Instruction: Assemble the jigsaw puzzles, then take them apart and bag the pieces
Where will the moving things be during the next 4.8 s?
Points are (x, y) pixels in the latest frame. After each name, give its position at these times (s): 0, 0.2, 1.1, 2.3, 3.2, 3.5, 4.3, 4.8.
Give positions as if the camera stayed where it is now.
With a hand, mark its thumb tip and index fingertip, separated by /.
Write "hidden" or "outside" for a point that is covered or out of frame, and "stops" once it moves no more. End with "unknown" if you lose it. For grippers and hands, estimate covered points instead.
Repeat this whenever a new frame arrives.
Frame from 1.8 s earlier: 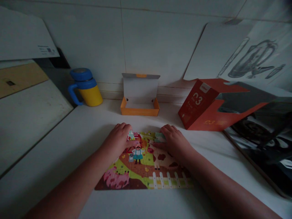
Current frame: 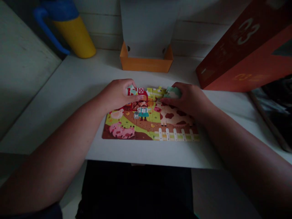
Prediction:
bunch of red barn puzzle pieces: (132, 91) (133, 90) (134, 94) (135, 94) (134, 94) (135, 95) (140, 86) (142, 90)
bunch of green puzzle pieces: (172, 93) (173, 93) (175, 91) (174, 95) (174, 94) (178, 85) (168, 91) (161, 95)
left hand: (143, 98)/(134, 92) (140, 96)/(135, 90) (142, 100)/(137, 92) (141, 101)/(138, 93) (142, 101)/(138, 93) (141, 101)/(138, 93) (148, 91)/(143, 86) (149, 98)/(144, 88)
right hand: (161, 100)/(170, 94) (161, 101)/(170, 94) (163, 98)/(173, 93) (163, 101)/(171, 92) (163, 101)/(171, 93) (168, 91)/(177, 91) (158, 95)/(165, 92) (154, 100)/(160, 89)

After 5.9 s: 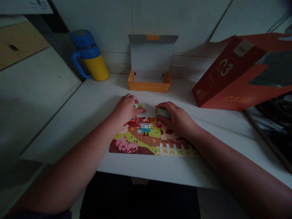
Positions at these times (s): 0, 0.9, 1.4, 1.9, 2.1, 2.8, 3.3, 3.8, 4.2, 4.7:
farm scene jigsaw puzzle: (153, 136) (153, 136) (153, 136) (153, 136) (153, 136) (157, 123) (158, 126) (160, 129) stops
bunch of red barn puzzle pieces: (136, 105) (131, 100) (139, 108) (130, 100) (132, 101) (132, 101) (127, 106) (126, 110) (127, 109) (128, 107)
bunch of green puzzle pieces: (163, 113) (164, 114) (164, 115) (164, 128) (154, 184) (151, 154) (185, 120) (190, 119) stops
left hand: (143, 109)/(137, 103) (141, 104)/(135, 100) (146, 114)/(140, 108) (142, 102)/(134, 99) (140, 103)/(135, 102) (139, 102)/(136, 102) (135, 112)/(131, 105) (134, 119)/(128, 108) (135, 116)/(130, 108) (136, 113)/(129, 108)
right hand: (159, 118)/(157, 109) (161, 117)/(157, 111) (161, 117)/(158, 112) (158, 140)/(155, 131) (161, 211)/(146, 187) (148, 172)/(142, 156) (179, 127)/(179, 118) (186, 125)/(186, 114) (186, 127)/(186, 118) (184, 129)/(182, 118)

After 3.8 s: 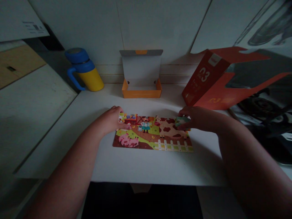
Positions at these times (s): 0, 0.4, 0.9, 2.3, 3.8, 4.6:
bunch of red barn puzzle pieces: (122, 117) (123, 117) (124, 115) (130, 117) (135, 122) (131, 113)
bunch of green puzzle pieces: (182, 121) (181, 122) (181, 122) (183, 116) (182, 118) (185, 110)
left hand: (130, 125)/(124, 116) (131, 123)/(125, 115) (131, 120)/(125, 116) (136, 122)/(134, 118) (142, 126)/(140, 122) (140, 115)/(136, 114)
right hand: (179, 127)/(178, 117) (179, 129)/(179, 120) (177, 131)/(175, 121) (174, 122)/(180, 120) (175, 123)/(173, 123) (177, 112)/(180, 111)

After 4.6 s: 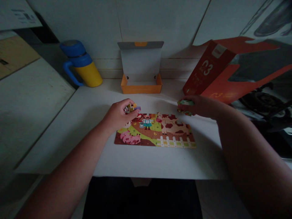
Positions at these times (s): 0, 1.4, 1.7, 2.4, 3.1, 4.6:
bunch of red barn puzzle pieces: (130, 109) (131, 108) (134, 115) (136, 113) (135, 112) (133, 115)
bunch of green puzzle pieces: (186, 105) (167, 112) (166, 116) (165, 116) (164, 116) (170, 117)
left hand: (140, 111)/(135, 110) (139, 109)/(137, 105) (143, 113)/(139, 116) (147, 115)/(139, 115) (141, 112)/(138, 114) (141, 121)/(138, 115)
right hand: (178, 107)/(180, 107) (161, 118)/(163, 110) (161, 121)/(163, 115) (161, 122)/(160, 112) (159, 121)/(160, 115) (166, 127)/(164, 118)

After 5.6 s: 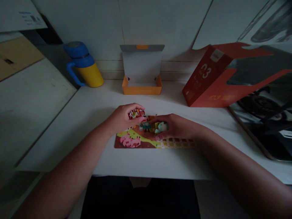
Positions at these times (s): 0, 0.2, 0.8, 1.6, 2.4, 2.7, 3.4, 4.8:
farm scene jigsaw puzzle: (154, 136) (154, 136) (154, 136) (154, 136) (155, 128) (158, 132) stops
bunch of red barn puzzle pieces: (136, 114) (144, 121) (145, 120) (145, 117) (144, 119) (145, 122) (142, 118) (147, 118)
bunch of green puzzle pieces: (160, 127) (163, 118) (162, 118) (163, 117) (166, 112) (164, 110) (159, 118) (153, 117)
left hand: (144, 118)/(145, 111) (150, 126)/(150, 117) (151, 128)/(147, 116) (151, 124)/(147, 115) (150, 125)/(151, 117) (150, 127)/(152, 120) (149, 124)/(145, 117) (153, 125)/(153, 112)
right hand: (156, 138)/(149, 123) (159, 127)/(158, 116) (156, 128)/(158, 115) (157, 127)/(159, 117) (158, 116)/(163, 110) (156, 113)/(161, 108) (156, 125)/(155, 117) (150, 123)/(149, 113)

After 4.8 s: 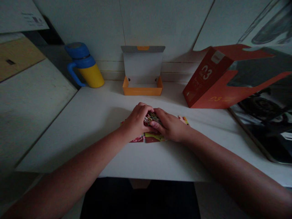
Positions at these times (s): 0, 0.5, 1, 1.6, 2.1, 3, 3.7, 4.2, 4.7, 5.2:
farm scene jigsaw puzzle: (156, 138) (156, 138) (156, 138) (156, 138) (156, 138) (166, 127) (162, 126) stops
bunch of green puzzle pieces: (154, 118) (153, 120) (152, 124) (164, 109) (159, 111) (170, 104) (170, 105) (169, 106) (168, 107) (158, 120)
pink pig puzzle section: (136, 139) (136, 139) (136, 139) (136, 139) (136, 139) (140, 131) (129, 137) (128, 141) stops
green and brown puzzle pieces: hidden hidden hidden hidden hidden hidden (132, 127) (132, 127) (133, 127) (135, 120)
left hand: (153, 126)/(154, 113) (162, 141)/(157, 109) (148, 117)/(156, 107) (147, 109)/(149, 103) (155, 122)/(156, 106) (147, 135)/(154, 126) (132, 139)/(129, 126) (131, 137)/(130, 124) (134, 136)/(131, 126) (137, 126)/(133, 126)
right hand: (151, 124)/(149, 114) (148, 127)/(147, 114) (144, 134)/(145, 117) (158, 113)/(160, 103) (154, 116)/(155, 106) (162, 106)/(168, 98) (162, 108)/(166, 101) (160, 110)/(165, 102) (160, 110)/(165, 102) (153, 127)/(152, 117)

